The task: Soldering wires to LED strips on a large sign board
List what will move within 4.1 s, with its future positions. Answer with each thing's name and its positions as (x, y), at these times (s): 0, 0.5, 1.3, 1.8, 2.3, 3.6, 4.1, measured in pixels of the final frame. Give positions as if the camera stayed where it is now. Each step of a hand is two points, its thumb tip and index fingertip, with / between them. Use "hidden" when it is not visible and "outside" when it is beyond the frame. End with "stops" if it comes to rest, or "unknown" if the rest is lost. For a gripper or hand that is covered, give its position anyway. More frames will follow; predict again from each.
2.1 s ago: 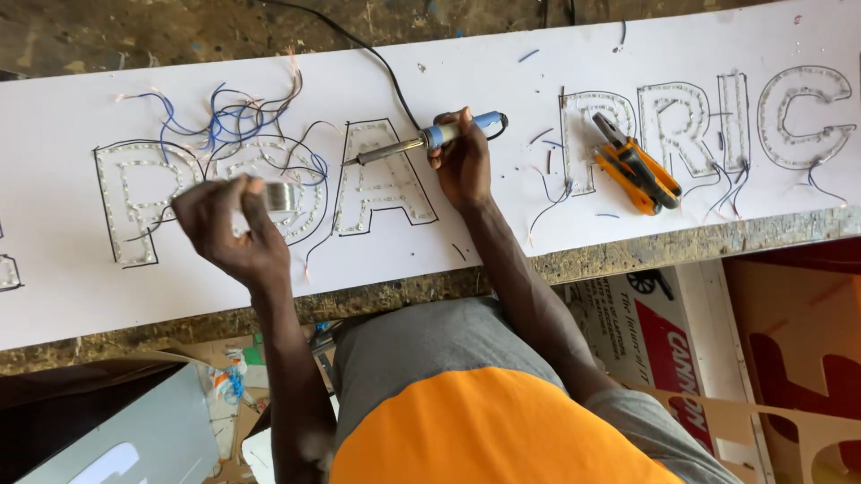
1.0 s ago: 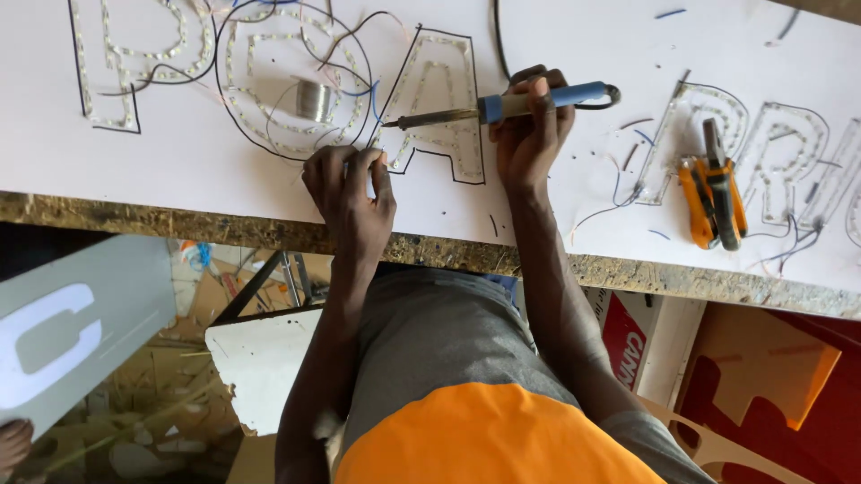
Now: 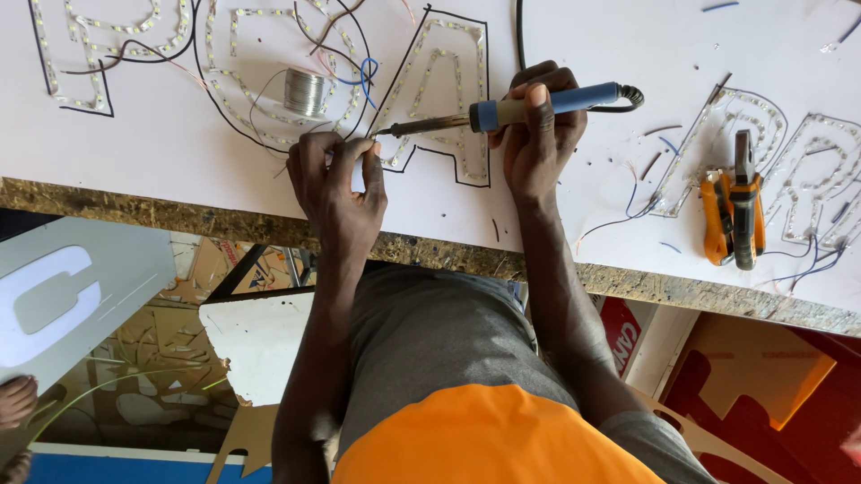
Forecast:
blue-handled soldering iron: (486, 117) (487, 117) (486, 117) (491, 114) (487, 115) (505, 107) (505, 105)
right hand: (538, 89)/(520, 100) (538, 88)/(520, 99) (538, 90)/(519, 99) (545, 87)/(524, 97) (538, 88)/(519, 97) (559, 76)/(534, 84) (559, 74)/(535, 79)

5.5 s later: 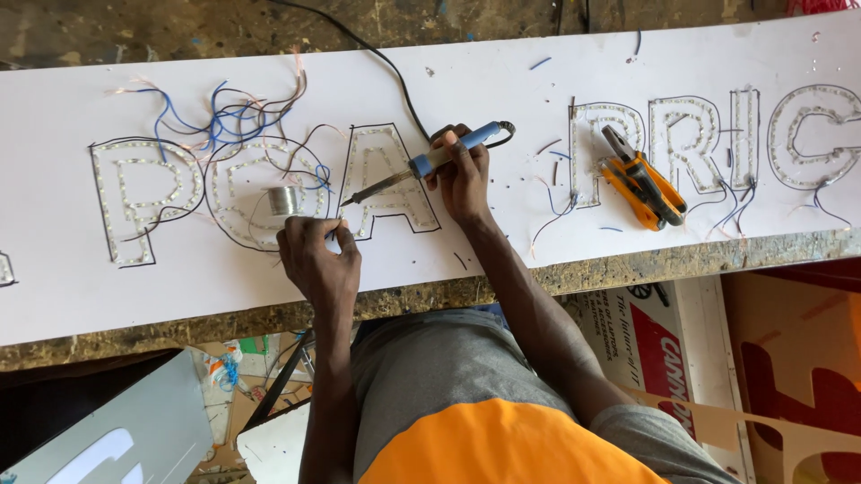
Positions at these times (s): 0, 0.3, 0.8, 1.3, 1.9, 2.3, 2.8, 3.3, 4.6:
blue-handled soldering iron: (421, 165) (421, 164) (433, 157) (436, 156) (442, 158) (447, 151) (418, 150) (405, 156) (378, 173)
orange spool of solder: (284, 200) (284, 200) (284, 200) (284, 201) (192, 227) (173, 244) (141, 277) (150, 261) (132, 265)
short blue wire: (327, 192) (328, 196) (311, 232) stops
left hand: (337, 226)/(338, 227) (340, 229)/(334, 224) (307, 227)/(261, 193) (294, 209)/(241, 175) (191, 251)/(122, 221) (180, 273)/(132, 250) (157, 275)/(127, 263) (168, 252)/(133, 200) (174, 270)/(183, 275)
right hand: (447, 134)/(436, 146) (449, 133)/(437, 145) (463, 127)/(446, 139) (463, 127)/(447, 138) (467, 127)/(452, 142) (473, 118)/(461, 130) (445, 128)/(422, 137) (431, 136)/(409, 142) (409, 184)/(400, 168)

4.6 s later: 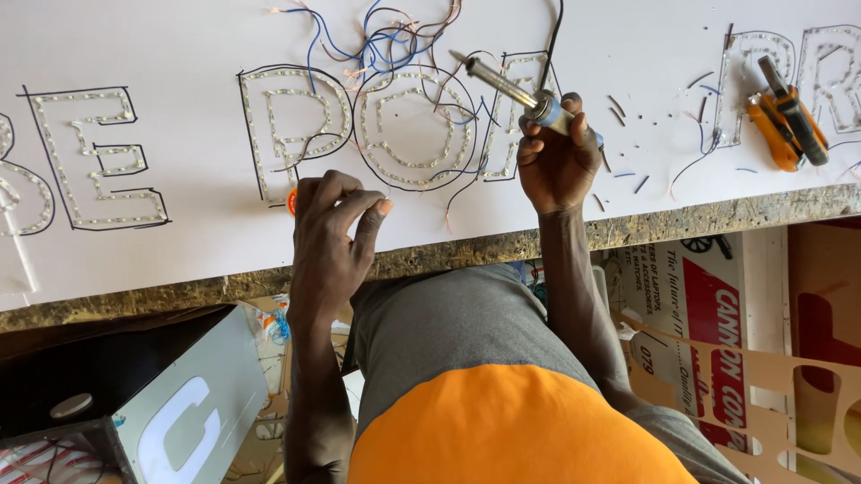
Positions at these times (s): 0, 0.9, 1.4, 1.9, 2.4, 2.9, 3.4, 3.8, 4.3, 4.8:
blue-handled soldering iron: (542, 108) (533, 124) (547, 127) (533, 106) (536, 104) (523, 85) (504, 85) (499, 86) (481, 82) (451, 72)
left hand: (385, 203)/(381, 210) (382, 213)/(377, 194) (377, 198)/(385, 193) (374, 180)/(378, 180) (377, 177)/(378, 178) (366, 186)/(370, 184) (350, 176)/(353, 163) (370, 176)/(377, 177) (378, 201)/(380, 187) (356, 166)/(357, 167)
right hand: (582, 117)/(568, 101) (575, 125)/(560, 117) (585, 131)/(571, 119) (579, 100)/(560, 97) (585, 95)/(561, 88) (574, 69)/(550, 66) (545, 69)/(531, 71) (542, 66)/(527, 69) (523, 55)/(505, 65) (479, 16)/(478, 46)

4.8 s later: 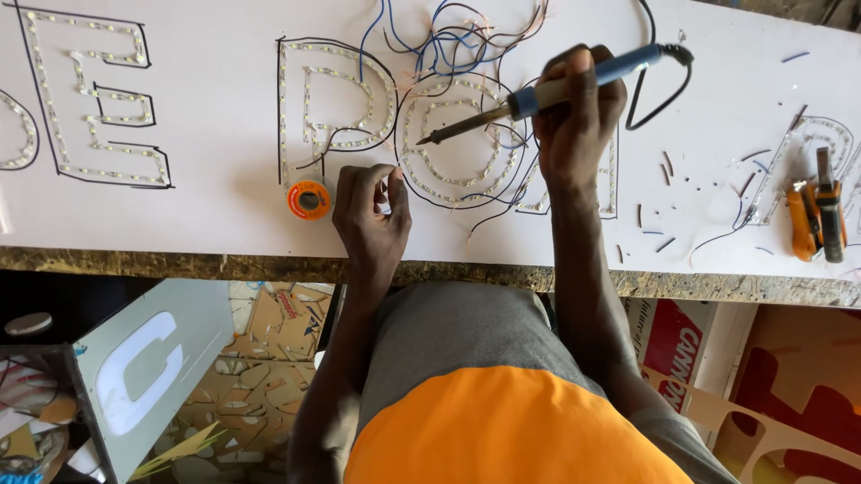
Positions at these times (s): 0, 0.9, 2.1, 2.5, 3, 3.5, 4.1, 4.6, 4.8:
blue-handled soldering iron: (525, 102) (519, 81) (575, 77) (579, 76) (576, 78) (574, 71) (583, 69) stops
left hand: (394, 172)/(395, 174) (416, 178)/(415, 182) (406, 164)/(419, 151) (393, 167)/(412, 154) (407, 161)/(414, 148) (392, 186)/(408, 166) (397, 168)/(404, 143) (392, 176)/(410, 158) (400, 170)/(401, 140)
right hand: (577, 54)/(562, 82) (576, 25)/(552, 61) (650, 40)/(606, 61) (658, 41)/(610, 62) (651, 44)/(606, 62) (649, 38)/(606, 51) (657, 37)/(617, 51) (649, 41)/(619, 46) (656, 39)/(621, 46)

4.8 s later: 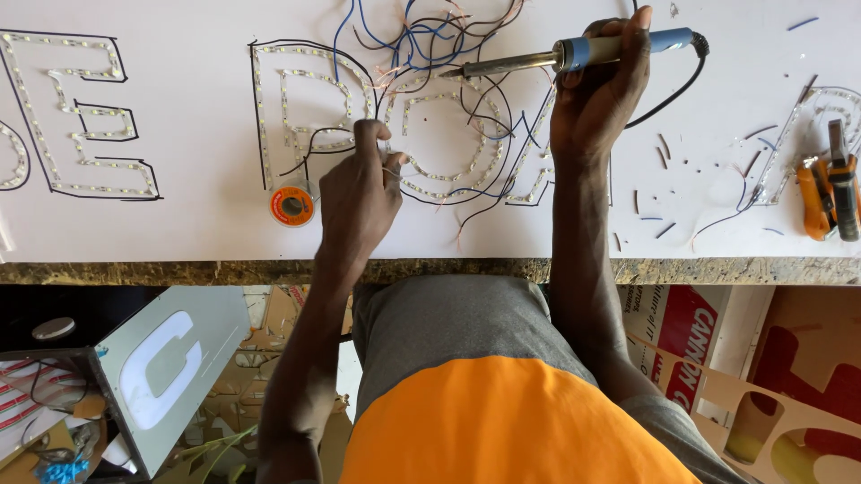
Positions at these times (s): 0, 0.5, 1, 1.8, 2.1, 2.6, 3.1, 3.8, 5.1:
blue-handled soldering iron: (572, 54) (566, 52) (563, 52) (569, 62) (569, 65) (567, 64) (566, 62) (580, 61) (482, 104)
short piece of solder wire: (391, 172) (401, 199) (408, 222) (401, 188) (397, 173) (387, 160) (389, 158) (385, 167) (388, 156)
left hand: (388, 169)/(385, 141) (401, 173)/(398, 157) (393, 215)/(407, 159) (398, 193)/(397, 192) (396, 169)/(400, 168) (399, 157)/(389, 150) (386, 163)/(390, 159) (395, 175)/(394, 173) (383, 168)/(377, 180)
right hand: (642, 21)/(607, 30) (637, 18)/(598, 29) (631, 15)/(593, 28) (640, 31)/(602, 38) (639, 32)/(601, 45) (630, 36)/(601, 43) (631, 33)/(598, 43) (651, 29)/(616, 32) (528, 56)/(516, 84)

